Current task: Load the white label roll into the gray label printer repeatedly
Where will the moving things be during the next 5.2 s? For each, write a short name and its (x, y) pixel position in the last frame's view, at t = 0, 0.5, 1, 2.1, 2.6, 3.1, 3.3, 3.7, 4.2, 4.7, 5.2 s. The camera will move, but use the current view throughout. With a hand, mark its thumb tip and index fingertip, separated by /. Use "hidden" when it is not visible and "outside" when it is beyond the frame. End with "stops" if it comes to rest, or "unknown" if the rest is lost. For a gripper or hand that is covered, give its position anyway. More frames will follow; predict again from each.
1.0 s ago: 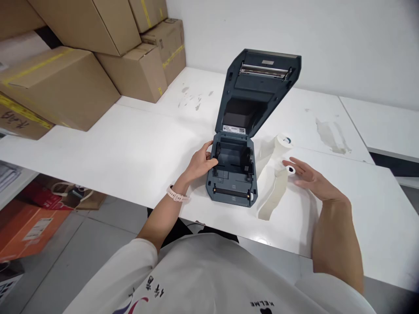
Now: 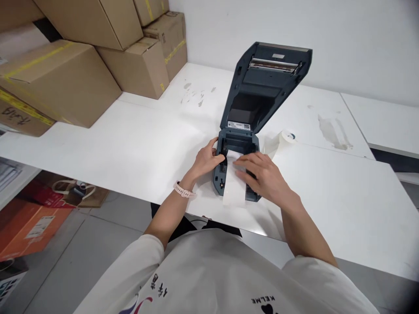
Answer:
gray label printer: (241, 133) (242, 134) (241, 134) (244, 138) (242, 161) (244, 162) (246, 163) (244, 159) (256, 161) (246, 134) (243, 130)
left hand: (221, 157)/(221, 138) (226, 156)/(220, 137) (228, 156)/(220, 137) (218, 137)/(219, 138) (233, 168)/(218, 147) (222, 192)/(223, 205) (240, 201)/(236, 220) (234, 200)/(229, 217) (203, 159)/(207, 170) (230, 158)/(223, 133) (220, 159)/(221, 132)
right hand: (237, 170)/(231, 164) (239, 191)/(233, 184) (240, 192)/(233, 184) (345, 96)/(284, 94) (253, 175)/(244, 160) (254, 175)/(247, 166) (253, 176)/(248, 166) (246, 179)/(240, 174) (292, 194)/(308, 143) (307, 43)/(316, 9) (237, 157)/(230, 156)

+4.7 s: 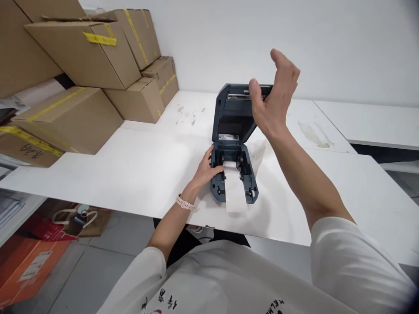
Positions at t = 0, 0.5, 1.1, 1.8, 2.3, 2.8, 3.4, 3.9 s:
large white label roll: (272, 146) (272, 146) (272, 146) (273, 144) (231, 160) stops
small white label roll: (230, 166) (228, 166) (278, 175) stops
left hand: (224, 167)/(215, 145) (215, 169)/(213, 145) (215, 168)/(215, 148) (216, 168)/(213, 147) (215, 169)/(211, 146) (215, 169)/(211, 146) (215, 168)/(213, 147) (221, 168)/(212, 152)
right hand: (257, 79)/(261, 59) (231, 165)/(224, 165) (272, 179)/(276, 172) (266, 148)/(267, 145) (237, 170)/(229, 156) (231, 178)/(224, 167) (223, 194)/(218, 178) (224, 200)/(219, 186)

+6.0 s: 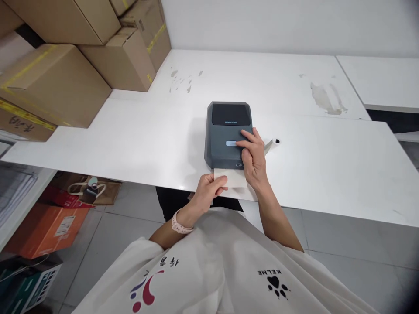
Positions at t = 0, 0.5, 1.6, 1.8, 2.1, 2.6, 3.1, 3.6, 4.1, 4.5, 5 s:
gray label printer: (228, 135) (228, 132) (227, 101) (228, 96) (228, 99) (228, 104) (228, 104) (229, 104) (229, 107) stops
large white label roll: (228, 129) (228, 129) (228, 129) (228, 129) (226, 129) (280, 102) (271, 113) stops
small white label roll: (276, 142) (276, 142) (276, 142) (276, 142) (276, 142) (276, 142) (276, 142) (227, 121) (224, 135) stops
left hand: (231, 176)/(217, 189) (208, 158)/(200, 145) (210, 137)/(208, 114) (211, 137)/(211, 116) (210, 138)/(211, 116) (211, 138)/(212, 116) (210, 138)/(212, 115) (210, 138)/(212, 115) (212, 138)/(213, 116) (218, 135)/(211, 116) (210, 101)/(197, 90)
right hand: (246, 150)/(235, 143) (238, 153)/(233, 143) (249, 41)/(270, 3) (221, 121)/(221, 108) (223, 141)/(213, 116) (267, 102)/(287, 80) (275, 145)/(275, 129) (229, 128)/(221, 117) (223, 158)/(218, 152) (226, 163)/(221, 155) (255, 132)/(256, 101)

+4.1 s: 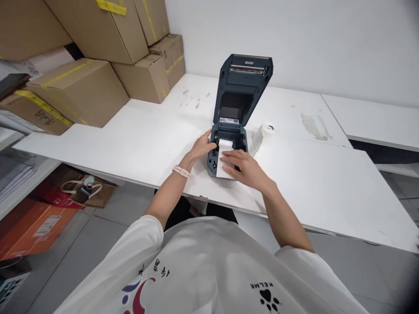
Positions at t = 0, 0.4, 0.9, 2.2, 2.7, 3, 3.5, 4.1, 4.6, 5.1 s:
gray label printer: (232, 122) (231, 123) (232, 123) (232, 155) (231, 157) (230, 152) (230, 146) (230, 142) (231, 127) (232, 120)
left hand: (214, 147)/(217, 129) (220, 145)/(215, 129) (217, 116)/(206, 106) (226, 183)/(224, 171) (224, 177)/(221, 180) (222, 177)/(223, 181) (221, 176)/(225, 180) (219, 173)/(221, 169) (222, 140)/(211, 124) (217, 146)/(213, 123)
right hand: (224, 164)/(219, 159) (226, 169)/(222, 162) (252, 143)/(254, 119) (241, 161)/(231, 147) (243, 162)/(228, 155) (242, 160)/(228, 155) (241, 160)/(229, 153) (238, 163)/(230, 152) (286, 56)/(281, 36) (230, 135)/(225, 136)

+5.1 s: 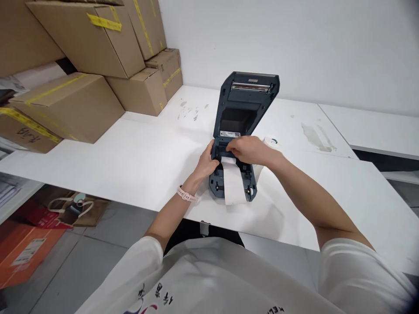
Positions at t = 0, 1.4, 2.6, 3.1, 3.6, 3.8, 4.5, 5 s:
gray label printer: (234, 136) (234, 140) (232, 139) (235, 140) (236, 138) (238, 140) (232, 163) (232, 165)
large white label roll: (271, 143) (279, 140) (231, 158) stops
small white label roll: (228, 160) hidden (284, 175) stops
left hand: (218, 163)/(214, 138) (218, 163)/(211, 138) (218, 163)/(214, 140) (217, 164)/(214, 143) (232, 203)/(240, 190) (234, 204)/(240, 190) (228, 177)/(216, 161) (234, 207)/(228, 216)
right hand: (232, 152)/(227, 153) (271, 144)/(266, 137) (224, 194)/(220, 174) (221, 195)/(219, 174) (297, 77)/(285, 72) (301, 67)/(264, 76) (247, 176)/(253, 159) (246, 176)/(250, 157)

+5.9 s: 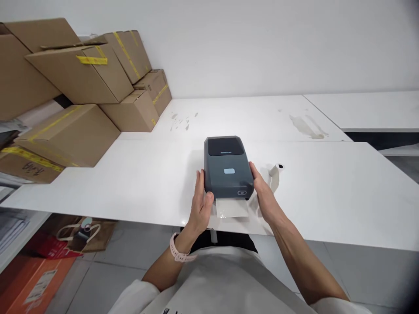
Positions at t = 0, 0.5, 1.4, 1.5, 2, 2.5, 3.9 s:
gray label printer: (228, 167) (224, 144) stops
large white label roll: (224, 161) (224, 161) (266, 127) (264, 127) (255, 139) stops
small white label roll: (279, 168) (279, 168) (279, 168) (279, 168) (279, 168) (222, 156) (223, 164)
left hand: (209, 191)/(202, 169) (210, 166)/(202, 148) (208, 168)/(207, 153) (208, 168)/(208, 153) (208, 168)/(207, 152) (208, 169)/(208, 153) (216, 164)/(206, 151)
right hand: (254, 180)/(251, 162) (238, 98)/(251, 72) (260, 141)/(254, 118) (261, 139)/(259, 119) (280, 164)/(273, 148) (224, 161)/(216, 153) (231, 201)/(223, 187)

